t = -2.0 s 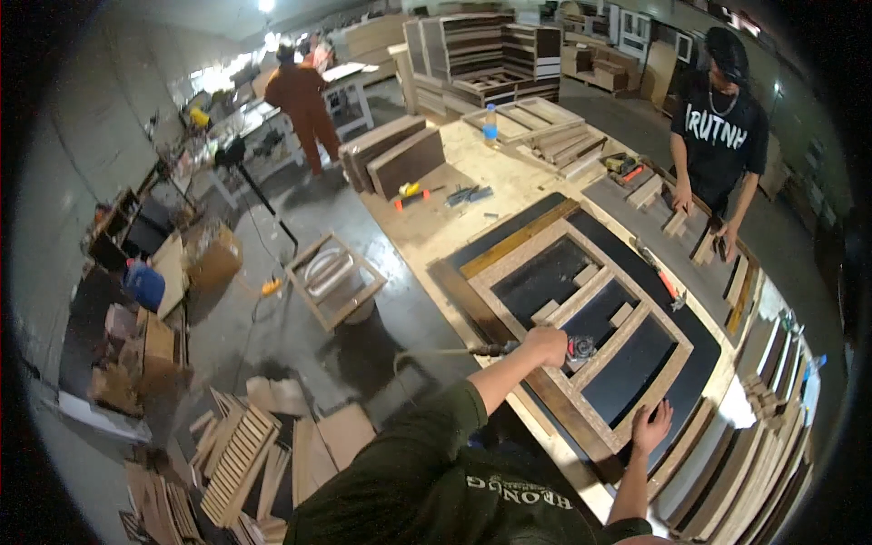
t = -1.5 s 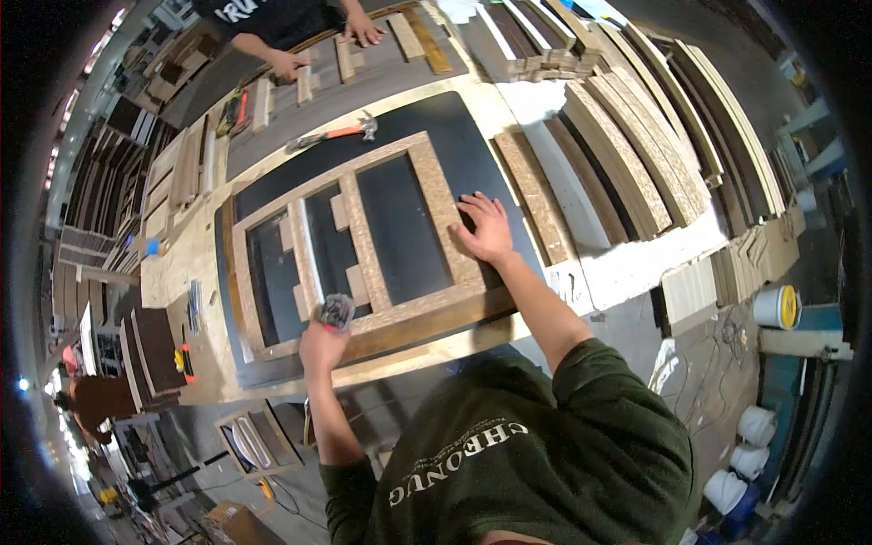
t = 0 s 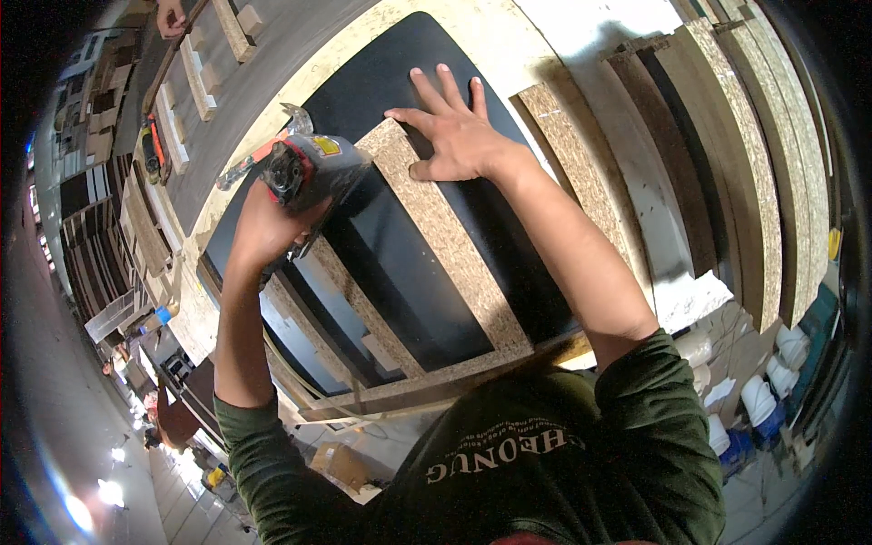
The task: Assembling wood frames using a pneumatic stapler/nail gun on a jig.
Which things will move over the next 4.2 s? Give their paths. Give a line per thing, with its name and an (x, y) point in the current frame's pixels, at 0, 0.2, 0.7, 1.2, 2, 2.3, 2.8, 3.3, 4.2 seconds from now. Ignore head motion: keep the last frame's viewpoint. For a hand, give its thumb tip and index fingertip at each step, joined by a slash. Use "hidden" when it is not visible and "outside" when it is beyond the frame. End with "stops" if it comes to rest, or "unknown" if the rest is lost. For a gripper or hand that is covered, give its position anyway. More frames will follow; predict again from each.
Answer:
gray pneumatic staple gun: (311, 174) (315, 171) (326, 168) (327, 159) (315, 273) (314, 392) (274, 374) (280, 393) (280, 393)
assembled wooden frame: (368, 279) (368, 279) (368, 279) (368, 279) (368, 279) (368, 279) (368, 279) (355, 285) (363, 258)
left hand: (325, 202)/(312, 182) (330, 198)/(317, 176) (334, 194)/(326, 179) (337, 183)/(325, 179) (342, 296)/(321, 277) (323, 393)/(312, 384) (289, 382)/(276, 378) (292, 368)/(269, 367) (299, 344)/(269, 343)

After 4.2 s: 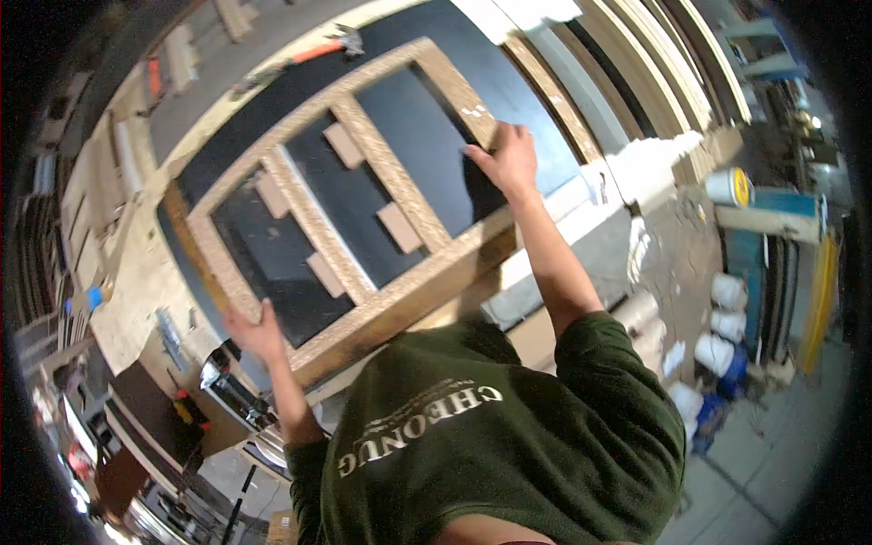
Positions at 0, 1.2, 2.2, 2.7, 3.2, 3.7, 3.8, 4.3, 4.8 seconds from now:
assembled wooden frame: (347, 198) (299, 106) (355, 218) (356, 206) (91, 199) (107, 189) (85, 234) (147, 424) (183, 419)
left hand: (265, 303)/(228, 305) (161, 252)/(155, 249) (236, 319)/(239, 319) (234, 308)/(240, 307) unknown
right hand: (474, 150)/(500, 138) (527, 64)/(517, 56) (496, 192)/(506, 169) (498, 178)/(508, 166) (444, 96)/(425, 93) (432, 134)/(394, 130) (390, 155)/(364, 159) (201, 264)/(192, 262) (206, 371)/(195, 363)

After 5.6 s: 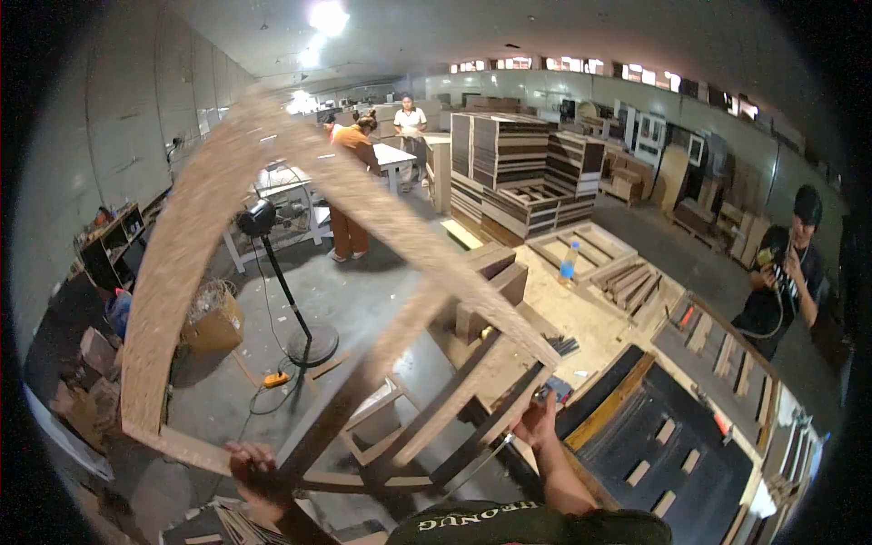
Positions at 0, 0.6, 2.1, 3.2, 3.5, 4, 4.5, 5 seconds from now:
assembled wooden frame: (354, 341) (295, 425) (377, 411) (366, 405) (361, 395) stops
particleboard crosspiece: (726, 542) (726, 542) (726, 542) (726, 542) (726, 542) (726, 542) (729, 538) (713, 513)
left hand: (237, 456)/(247, 459) (269, 515)/(283, 520) (338, 424)/(336, 435) (395, 450)/(388, 446) (462, 437)/(459, 428) (583, 448)/(581, 427) (579, 447)/(579, 429) (574, 448)/(576, 432)
right hand: (553, 390)/(516, 389) (460, 416)/(431, 429) (439, 413)/(437, 417) (438, 422)/(437, 418) (561, 466)/(558, 456) outside outside outside

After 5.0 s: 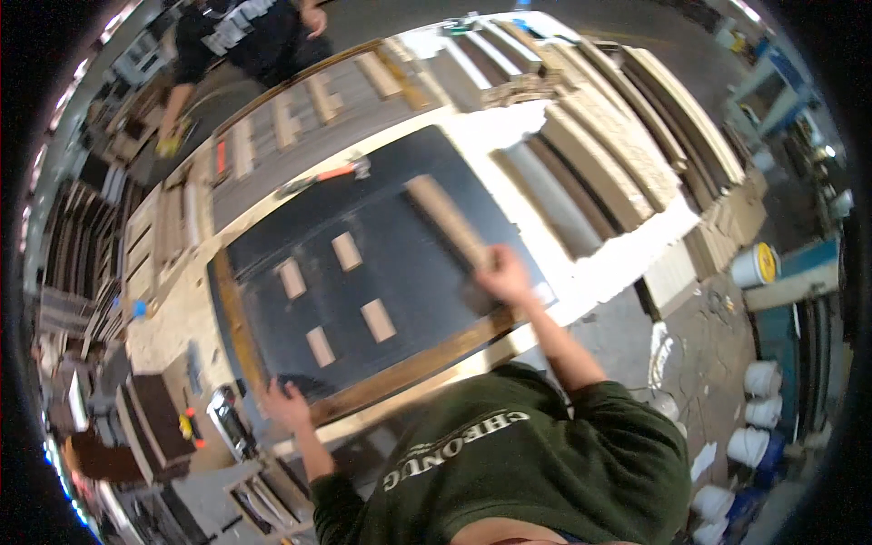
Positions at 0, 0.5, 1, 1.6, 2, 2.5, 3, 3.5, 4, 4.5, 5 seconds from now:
particleboard crosspiece: (450, 222) (378, 282) stops
particleboard crosspiece: hidden hidden (606, 146) (349, 296) (335, 307) (333, 308) (317, 318) stops
wide particleboard end piece: hidden hidden hidden hidden hidden hidden hidden (127, 463) (138, 462) (164, 441) (206, 373)
wide particleboard end piece: hidden hidden hidden hidden hidden hidden hidden hidden hidden (221, 370) (413, 273)
left hand: (287, 387)/(272, 380) (280, 391)/(267, 384) (292, 390)/(276, 383) (297, 386)/(283, 381) (298, 385)/(283, 380) (289, 386)/(273, 382) (175, 447)/(158, 452) (170, 440)/(155, 444) (213, 463)/(199, 443) (234, 430)/(222, 420) (281, 387)/(262, 374)
right hand: (479, 271)/(488, 253) (585, 173)/(603, 152) (620, 177)/(620, 164) (365, 304)/(362, 283) (352, 321)/(345, 298) (354, 323)/(344, 302) (313, 336)/(301, 313) (300, 358)/(290, 334) (204, 443)/(192, 400) (244, 395)/(249, 352) (422, 308)/(449, 269)

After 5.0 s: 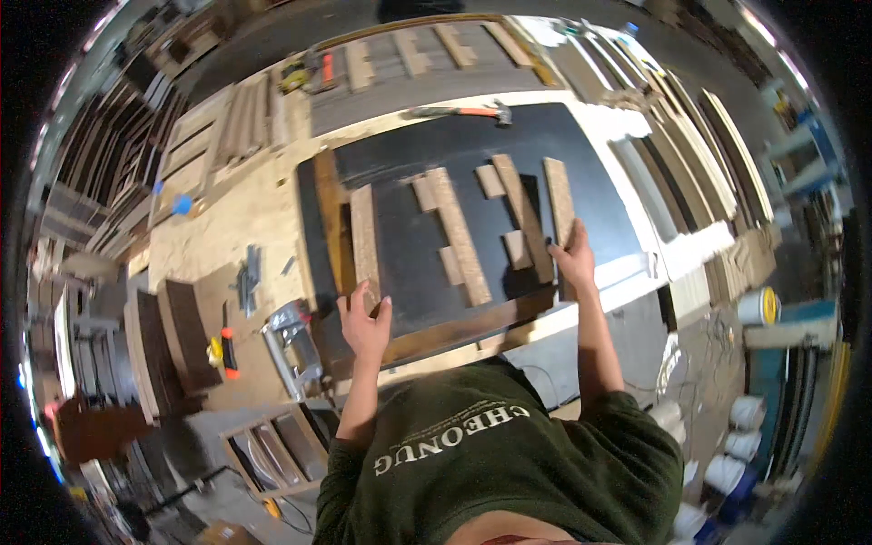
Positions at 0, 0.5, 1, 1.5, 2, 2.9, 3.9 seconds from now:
wide particleboard end piece: (364, 245) (375, 232) (376, 245) (371, 259) stops
wide particleboard end piece: (560, 211) (550, 182) (587, 186) (591, 201) stops
left hand: (384, 302)/(363, 284) (374, 297)/(348, 278) (361, 294)/(332, 278) (361, 283)/(319, 276) (503, 310)/(482, 295) (594, 250)/(583, 236) (596, 245)/(584, 230)
right hand: (550, 247)/(577, 219) (555, 226)/(570, 201) (585, 228)/(600, 208) (640, 331)/(647, 320) (701, 260)/(704, 256) (693, 180)/(701, 181) (710, 204)/(718, 198)

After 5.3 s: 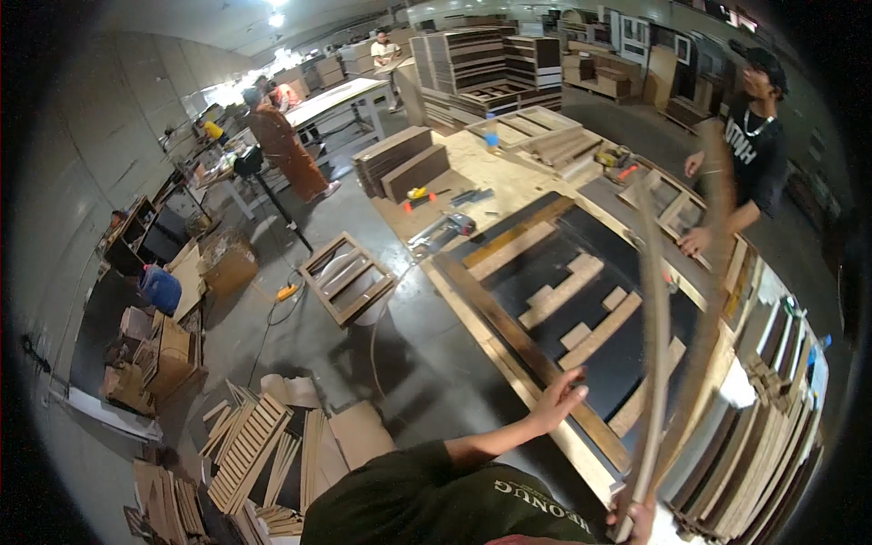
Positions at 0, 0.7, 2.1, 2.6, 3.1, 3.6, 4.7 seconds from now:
long narrow wooden rail: (711, 307) (501, 330) (554, 341) (530, 332) (520, 325) (549, 323) (524, 338)
long narrow wooden rail: (655, 334) (491, 352) (535, 368) (504, 364) (506, 363) (604, 277) (614, 266)
left hand: (578, 388)/(579, 365) (512, 381)/(514, 380) (491, 313)/(499, 301) (483, 304)/(488, 299) (485, 306)/(488, 303) (519, 263)/(523, 249) (527, 323)/(527, 303)
right hand: (633, 500)/(632, 479) (568, 433)/(586, 422) (619, 410)/(618, 406) (608, 415)/(605, 405) (604, 411)/(603, 405) (636, 370)/(658, 369) (676, 321)/(672, 310)

